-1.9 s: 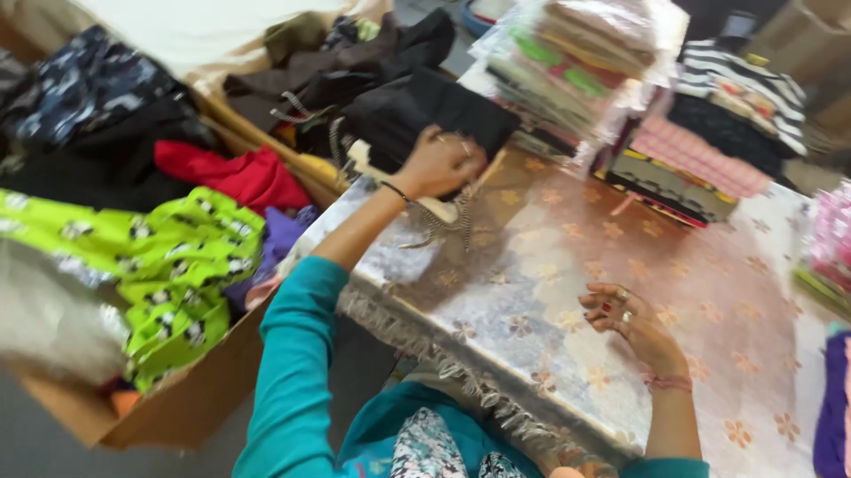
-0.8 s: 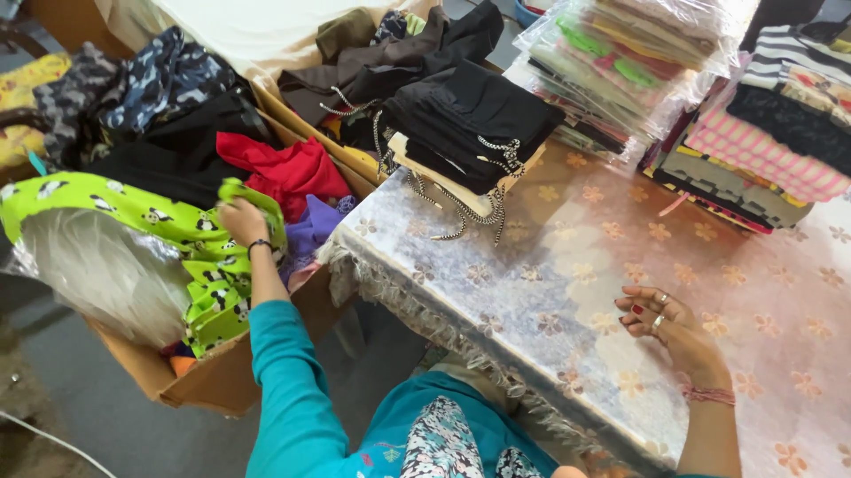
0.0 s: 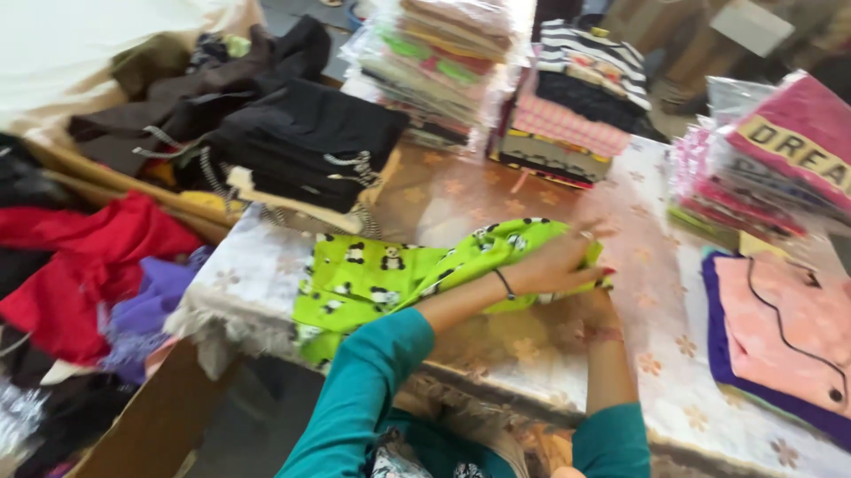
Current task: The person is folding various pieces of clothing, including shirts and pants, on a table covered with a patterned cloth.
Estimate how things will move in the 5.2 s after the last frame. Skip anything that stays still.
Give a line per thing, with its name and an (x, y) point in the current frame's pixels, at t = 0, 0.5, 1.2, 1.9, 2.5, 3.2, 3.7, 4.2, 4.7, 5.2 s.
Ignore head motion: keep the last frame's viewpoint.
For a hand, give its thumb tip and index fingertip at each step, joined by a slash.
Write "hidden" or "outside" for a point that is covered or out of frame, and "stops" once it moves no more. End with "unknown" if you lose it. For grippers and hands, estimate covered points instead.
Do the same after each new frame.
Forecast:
lime green panda-print shirt: (419, 275) (566, 258) (542, 260) (537, 248) (524, 245) (575, 361) (627, 180) (501, 313) (485, 317) (478, 301)
left hand: (607, 277)/(592, 259) (512, 276)/(508, 246) (500, 232)/(485, 208) (549, 203)/(556, 197) (586, 292)/(591, 241) (422, 381)/(441, 383) (521, 68)/(535, 61) (353, 344)/(368, 344) (477, 258)/(485, 232) (463, 216)/(457, 205)
right hand: (630, 254)/(617, 238) (731, 283)/(691, 245) (746, 271)/(707, 270) (699, 266)/(723, 254) (665, 258)/(660, 262) outside/(844, 390) outside outside/(804, 477) (688, 354)/(692, 313) (567, 221)/(572, 215)

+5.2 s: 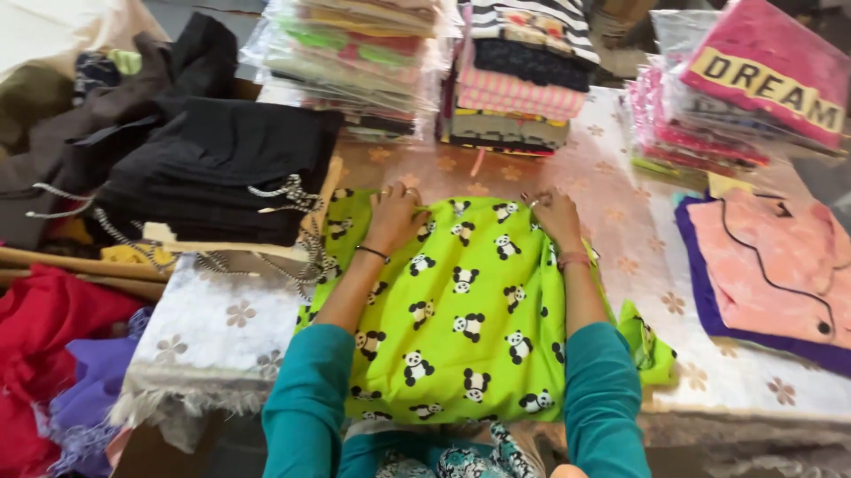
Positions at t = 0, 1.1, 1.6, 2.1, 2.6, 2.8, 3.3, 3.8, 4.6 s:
lime green panda-print shirt: (459, 305) (472, 350) (491, 328) (466, 302) (493, 256) (493, 268) (498, 292) (498, 292) (498, 301)
left hand: (425, 216)/(416, 205) (471, 341)/(467, 326) (458, 326)/(468, 308) (385, 211)/(388, 208) (417, 127)/(416, 119) (442, 178)/(427, 146) (441, 260)/(428, 227) (416, 397)/(425, 353) (329, 394)/(354, 373)
right hand: (531, 200)/(535, 193) (436, 261)/(449, 259) (611, 185)/(606, 180) (542, 205)/(565, 227) (650, 203)/(663, 206) (639, 206)/(659, 202) (574, 251)/(586, 224) (641, 397)/(674, 381) outside

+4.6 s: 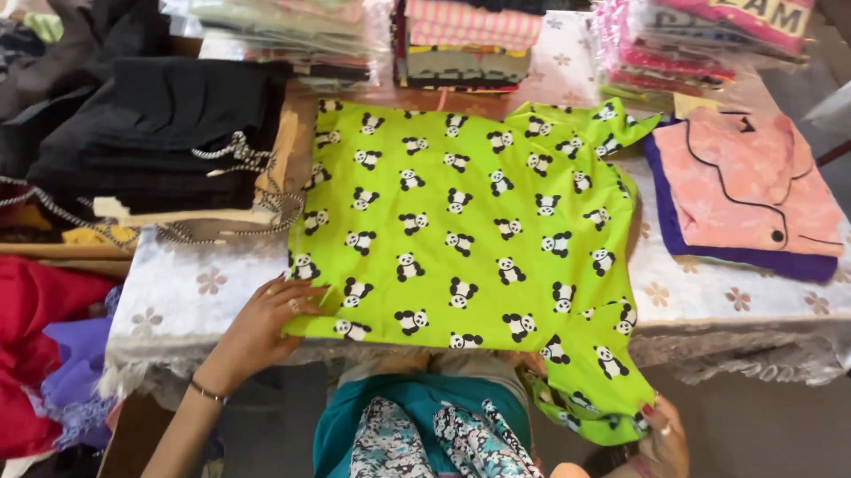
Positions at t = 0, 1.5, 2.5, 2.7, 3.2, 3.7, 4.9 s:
lime green panda-print shirt: (459, 232) (469, 189) (468, 220) (468, 220) (481, 227) (498, 216) (473, 228)
left hand: (297, 335)/(319, 312) (344, 216)/(318, 193) (412, 273)/(401, 225) (451, 261)/(433, 212) (531, 106)/(522, 109) outside (438, 243)/(434, 207)
right hand: (647, 407)/(629, 387) (662, 150)/(649, 142) (563, 271)/(585, 234) (569, 274)/(585, 233) (581, 262)/(608, 220) (595, 266)/(628, 232) (559, 237)/(578, 234)

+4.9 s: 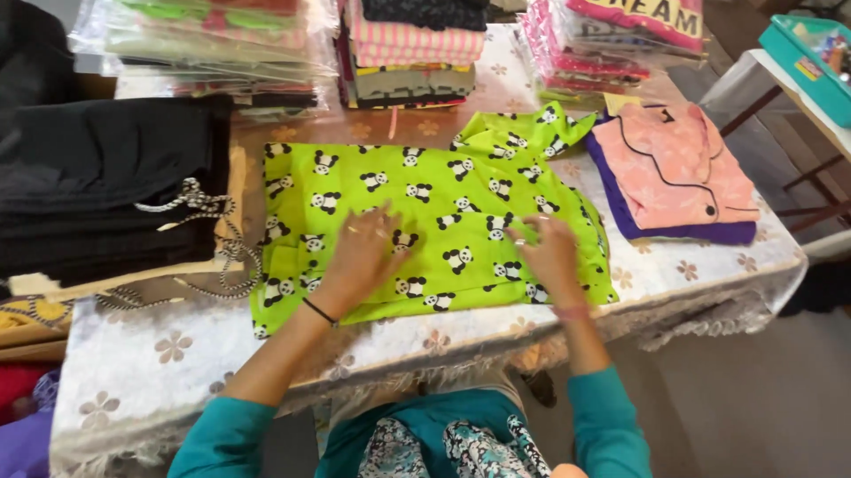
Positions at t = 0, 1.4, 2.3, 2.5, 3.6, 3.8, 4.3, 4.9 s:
lime green panda-print shirt: (432, 232) (426, 209) (437, 232) (436, 232) (432, 239) (419, 238) stops
left hand: (399, 252)/(390, 216) (322, 146)/(320, 139) (322, 188)/(315, 172) (317, 184)/(317, 173) (317, 230)/(316, 223) (338, 218)/(322, 214) (335, 196)/(288, 161) (364, 212)/(369, 198)
right hand: (513, 229)/(530, 224) (642, 6)/outside (591, 162)/(596, 179) (554, 176)/(571, 179) (564, 165)/(567, 160) (560, 167)/(564, 161) (519, 200)/(527, 167) (510, 367)/(514, 356)

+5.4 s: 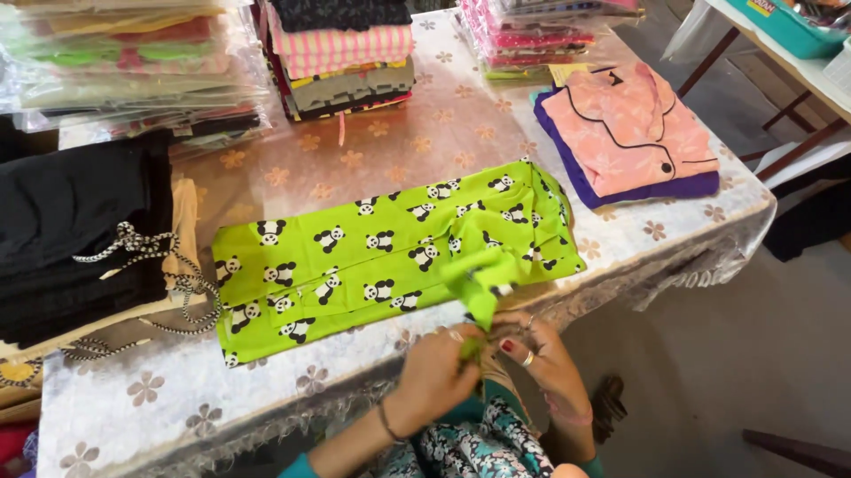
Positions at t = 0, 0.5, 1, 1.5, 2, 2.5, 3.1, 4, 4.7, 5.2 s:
lime green panda-print shirt: (399, 259) (408, 253) (403, 252) (392, 255) (392, 255) (392, 255) (411, 249) (471, 231) (476, 229) (467, 230)
left hand: (470, 361)/(475, 340) (326, 233)/(320, 220) (294, 216)/(294, 212) (377, 240)/(358, 205) (357, 246)/(327, 211) (256, 286)/(204, 294) (272, 260)/(243, 263) (458, 204)/(437, 184) (382, 199)/(388, 184) (480, 258)/(471, 207)
right hand: (506, 337)/(496, 322) (515, 235)/(523, 214) (517, 217)/(519, 213) (460, 246)/(469, 202) (504, 216)/(510, 180) (499, 223)/(505, 191) (506, 222)/(513, 195) (531, 204)/(536, 190) (460, 199)/(496, 190) (507, 186)/(524, 187)

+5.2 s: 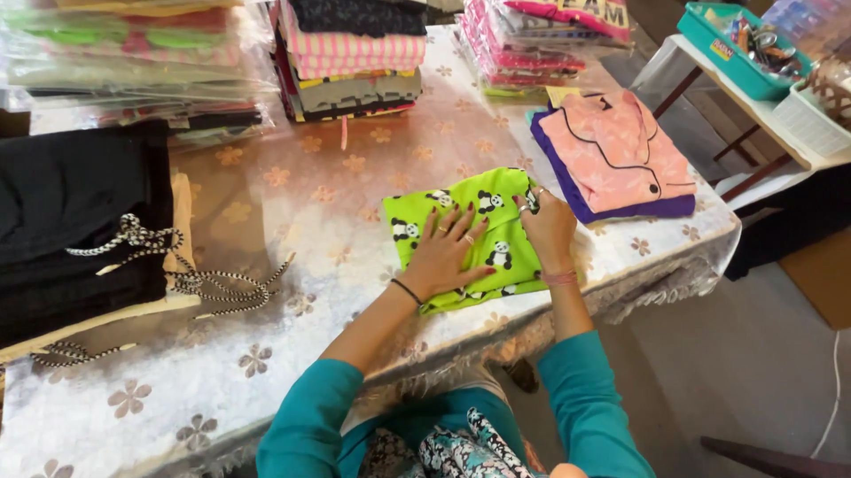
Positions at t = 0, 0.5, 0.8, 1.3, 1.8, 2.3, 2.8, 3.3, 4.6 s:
lime green panda-print shirt: (472, 239) (479, 240) (479, 240) (479, 240) (511, 229) (438, 218) (426, 230) (424, 230) (671, 145)
left hand: (489, 265)/(481, 216) (486, 296)/(481, 226) (449, 257)/(424, 203) (541, 297)/(530, 244) (531, 197)/(523, 213) (351, 174)/(375, 169) (378, 219)/(348, 194) (390, 240)/(362, 188) (602, 182)/(615, 116)
right hand: (513, 199)/(527, 201) (478, 225)/(488, 188) (492, 233)/(500, 198) (595, 223)/(582, 216) (554, 252)/(587, 221) (497, 159)/(491, 161) (458, 201)/(464, 177) (450, 221)/(438, 180) (694, 162)/(716, 104)

